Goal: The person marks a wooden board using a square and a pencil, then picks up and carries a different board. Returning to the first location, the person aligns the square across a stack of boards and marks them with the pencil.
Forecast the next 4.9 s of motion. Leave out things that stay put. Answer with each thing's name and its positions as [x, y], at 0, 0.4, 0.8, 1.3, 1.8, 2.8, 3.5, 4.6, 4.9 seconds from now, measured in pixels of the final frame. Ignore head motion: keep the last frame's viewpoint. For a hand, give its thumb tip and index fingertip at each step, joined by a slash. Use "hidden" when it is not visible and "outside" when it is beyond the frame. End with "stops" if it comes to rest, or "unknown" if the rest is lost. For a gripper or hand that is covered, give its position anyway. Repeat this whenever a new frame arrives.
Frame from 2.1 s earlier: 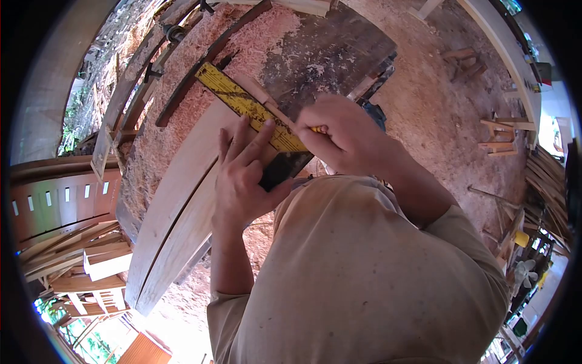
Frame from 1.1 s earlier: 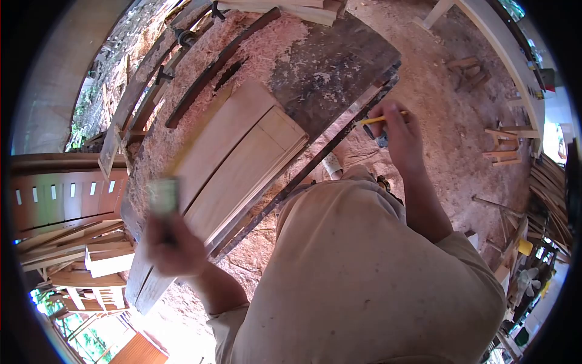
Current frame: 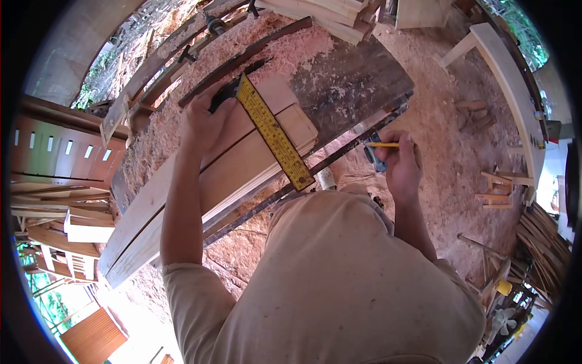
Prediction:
yellow pencil: [388, 145] [389, 150] [386, 149] [381, 149] [381, 147] [285, 82] [282, 81] [288, 84] [272, 77]
right hand: [409, 132]/[385, 136] [407, 137]/[384, 142] [400, 136]/[379, 143] [400, 134]/[376, 141] [399, 133]/[375, 140] [280, 82]/[278, 82] [272, 81]/[274, 77] [277, 93]/[280, 88] [264, 77]/[266, 75]

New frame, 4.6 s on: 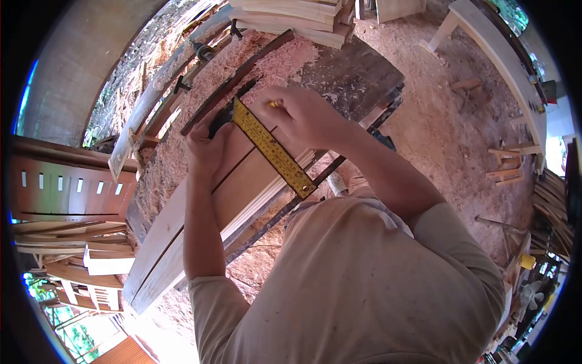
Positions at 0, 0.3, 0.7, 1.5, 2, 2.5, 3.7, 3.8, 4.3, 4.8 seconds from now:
yellow try square with black handle: [270, 148] [269, 149] [269, 149] [270, 148] [270, 148] [281, 137] stops
yellow pencil: [274, 104] [259, 98] [277, 111] [281, 121] [309, 106] [352, 92] [343, 110] [338, 111] [296, 96] [284, 102]
left hand: [228, 124]/[219, 108] [230, 123]/[218, 108] [227, 124]/[218, 108] [228, 123]/[217, 107] [229, 122]/[219, 106] [242, 111]/[231, 98] [239, 114]/[228, 96] [238, 113]/[227, 97] [237, 114]/[227, 106] [239, 114]/[227, 116]
right hand: [265, 114]/[267, 108] [251, 100]/[254, 97] [269, 119]/[274, 113] [275, 125]/[273, 116] [301, 117]/[299, 109] [352, 90]/[345, 85] [343, 109]/[334, 104] [339, 110]/[329, 106] [293, 98]/[290, 94] [278, 103]/[273, 96]

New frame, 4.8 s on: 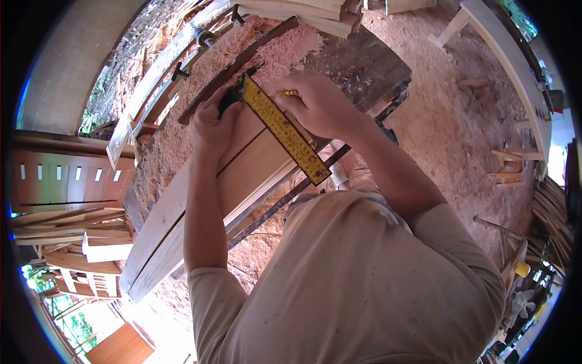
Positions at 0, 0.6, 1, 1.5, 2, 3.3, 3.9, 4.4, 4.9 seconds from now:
yellow try square with black handle: [283, 130] [279, 131] [280, 131] [279, 132] [279, 130] [273, 239] [334, 299] [266, 295] [204, 301]
yellow pencil: [286, 93] [269, 89] [293, 87] [303, 103] [324, 100] hidden hidden hidden hidden
left hand: [238, 104]/[226, 106] [239, 103]/[226, 90] [239, 103]/[227, 91] [239, 104]/[228, 86] [236, 102]/[225, 87] [261, 258]/[261, 263] [325, 293]/[326, 296] [291, 287]/[297, 283] [239, 304]/[242, 301]
right hand: [279, 94]/[275, 86] [272, 91]/[269, 84] [287, 92]/[283, 85] [296, 106]/[296, 101] [325, 103]/[319, 99] [343, 173]/[341, 170] [340, 279]/[338, 274] [289, 289]/[288, 285] [231, 296]/[227, 288]

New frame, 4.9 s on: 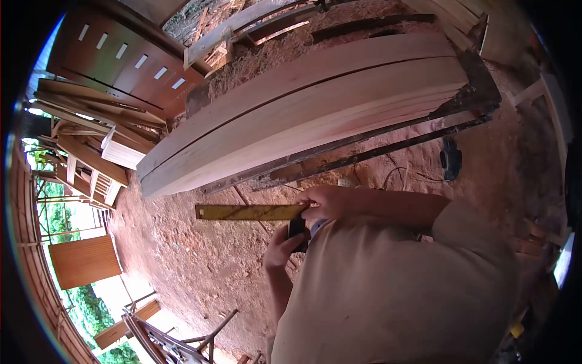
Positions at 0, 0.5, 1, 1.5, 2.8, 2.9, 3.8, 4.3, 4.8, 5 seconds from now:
yellow try square with black handle: [256, 213] [284, 127] [304, 93] [308, 90] stops
yellow pencil: hidden hidden [324, 155] [362, 157] [346, 117] [346, 120] [339, 107] [368, 110] [352, 107] [353, 107]
left hand: [302, 233]/[306, 231] [293, 193]/[286, 181] [294, 155]/[289, 142] [297, 146]/[289, 137] [301, 143]/[307, 124] [300, 143]/[307, 124] [299, 143]/[296, 132] stops
right hand: [304, 215]/[297, 206] [318, 179]/[315, 174] [321, 137]/[318, 134] [373, 134]/[357, 137] [336, 116]/[338, 112] [337, 119]/[339, 116] [331, 106]/[333, 105] [358, 106]/[356, 104] [339, 104]/[344, 105] [341, 104]/[346, 106]

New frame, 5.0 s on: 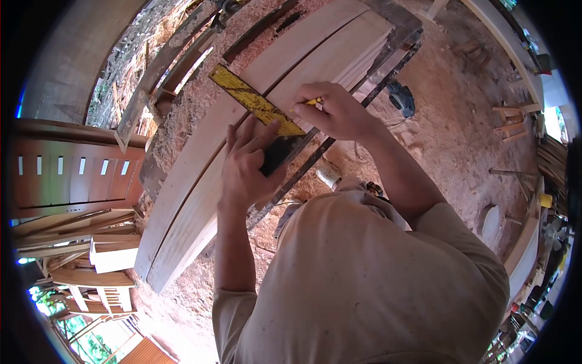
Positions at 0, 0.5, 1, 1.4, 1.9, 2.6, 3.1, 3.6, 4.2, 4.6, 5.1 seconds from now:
yellow try square with black handle: [257, 105] [257, 104] [257, 104] [255, 103] [254, 107] [201, 194] [170, 236] stops
yellow pencil: [311, 102] [307, 107] [310, 101] [301, 108] [315, 118] [354, 119] [273, 203] [214, 265] [187, 247] stops
left hand: [277, 163]/[268, 153] [278, 160]/[268, 155] [277, 162]/[269, 152] [277, 164]/[272, 142] [275, 167]/[274, 140] [225, 239]/[216, 228] [193, 268]/[181, 260] [187, 266]/[184, 258] stops
right hand: [299, 105]/[304, 104] [295, 110]/[298, 108] [296, 107]/[298, 106] [290, 108]/[290, 105] [306, 125]/[308, 121] [331, 116]/[323, 110] [237, 243]/[239, 242] [194, 251]/[209, 252] [183, 250]/[185, 247] [183, 250]/[185, 247] [183, 246]/[181, 243]

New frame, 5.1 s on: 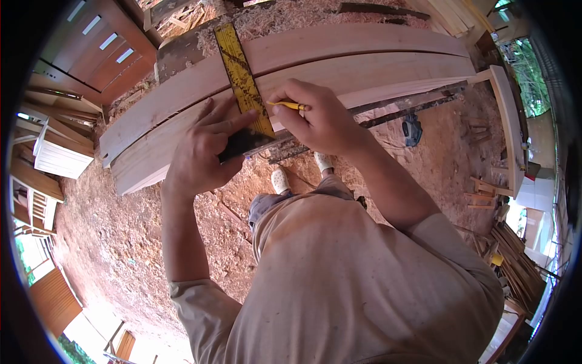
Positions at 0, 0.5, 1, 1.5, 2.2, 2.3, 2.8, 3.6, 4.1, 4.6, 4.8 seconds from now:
yellow try square with black handle: [245, 87] [243, 86] [266, 78] stops
yellow pencil: [289, 105] [285, 106] [339, 82] [325, 97] [323, 99] [321, 99] [318, 94] [323, 96] [321, 97] [318, 98] [312, 96]
left hand: [231, 151]/[244, 128] [233, 152]/[243, 128] [253, 144]/[270, 115] [259, 141]/[260, 128] [259, 140]/[259, 129] [258, 141]/[259, 130] [261, 141]/[278, 105] [262, 143]/[259, 131] [263, 141]/[260, 128] [261, 139]/[270, 120] [260, 140]/[275, 111]
right hand: [280, 105]/[277, 101] [271, 105]/[274, 101] [324, 80]/[317, 79] [314, 98]/[313, 99] [311, 98]/[311, 98] [308, 98]/[308, 98] [303, 91]/[306, 88] [312, 95]/[310, 92] [309, 95]/[310, 93] [302, 98]/[302, 94] [299, 94]/[302, 92]

